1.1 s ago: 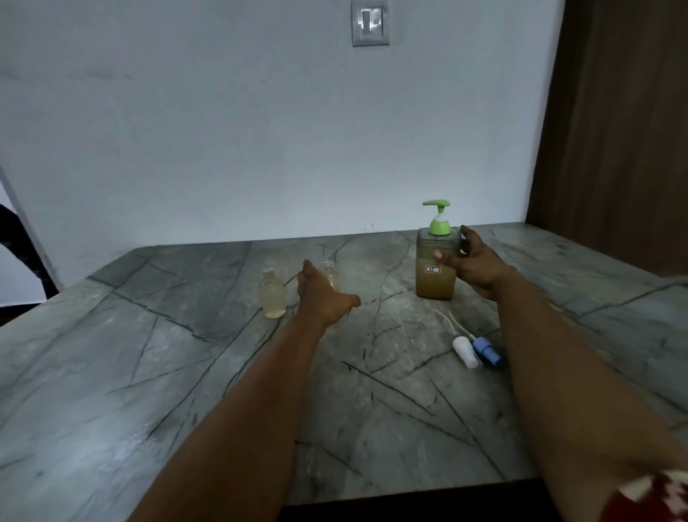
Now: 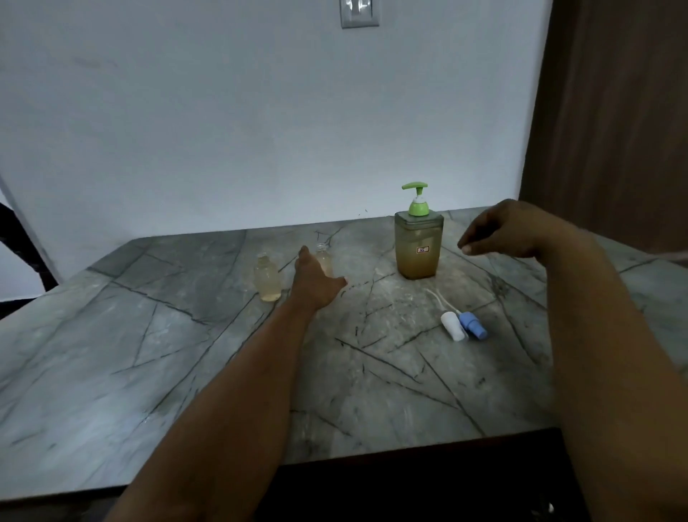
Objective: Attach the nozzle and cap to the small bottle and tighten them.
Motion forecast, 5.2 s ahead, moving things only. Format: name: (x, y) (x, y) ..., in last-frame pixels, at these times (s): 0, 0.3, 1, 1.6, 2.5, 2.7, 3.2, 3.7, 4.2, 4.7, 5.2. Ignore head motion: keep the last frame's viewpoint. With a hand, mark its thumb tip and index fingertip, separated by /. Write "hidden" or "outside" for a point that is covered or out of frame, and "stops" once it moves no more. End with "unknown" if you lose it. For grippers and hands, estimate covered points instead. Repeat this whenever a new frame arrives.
white spray nozzle with tube: (453, 325) (453, 325) (436, 320) (374, 274) (268, 224) (260, 243) (262, 246) stops
left hand: (348, 277)/(301, 246) (342, 266)/(290, 216) (289, 289)/(231, 241) (281, 273)/(233, 246) (277, 281)/(261, 269) (276, 281)/(261, 270) (276, 280)/(259, 271) (276, 281)/(259, 271) (276, 281)/(260, 271) (273, 282)/(262, 270) (307, 264)/(261, 231)
right hand: (466, 253)/(460, 246) (443, 319)/(448, 305) (429, 332)/(437, 311) (371, 269)/(373, 260) (268, 227)/(255, 207) (260, 243)/(246, 225) (248, 251)/(253, 225) (255, 256)/(256, 225) (248, 258)/(264, 227) (254, 264)/(262, 233) (399, 270)/(412, 250)

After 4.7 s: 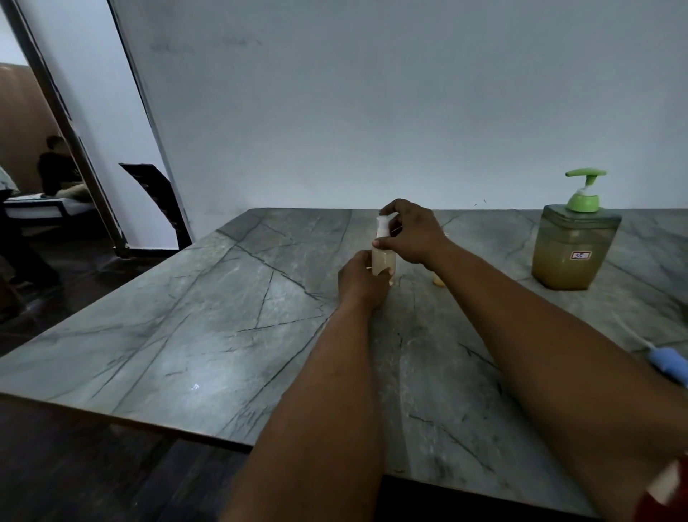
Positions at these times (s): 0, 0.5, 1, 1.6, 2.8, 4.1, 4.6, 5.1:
white spray nozzle with tube: (383, 227) (383, 228) (383, 230) (383, 230) (383, 230) (382, 231) (404, 210) (408, 197)
blue spray nozzle with tube: (670, 364) (670, 364) (638, 332) (507, 186) (450, 229) (444, 234) (426, 210) (427, 197)
wider small clear bottle: (384, 263) (384, 264) (384, 265) (384, 265) (384, 265) (383, 265) (404, 236) (407, 221)
slim small clear bottle: (437, 279) (437, 279) (437, 279) (449, 257) (447, 262) (440, 267) (424, 235) (424, 220)
left hand: (389, 267)/(376, 253) (436, 253)/(389, 210) (467, 277)/(428, 246) (463, 265)/(427, 238) (453, 264)/(442, 249) (389, 281)/(356, 238) (409, 247)/(396, 235) (410, 233)/(394, 220)
right hand: (372, 245)/(383, 213) (558, 275)/(574, 252) (619, 325)/(609, 316) (480, 194)/(489, 195) (427, 246)/(447, 236) (434, 278)/(444, 254) (417, 243)/(431, 236) (420, 232)/(433, 223)

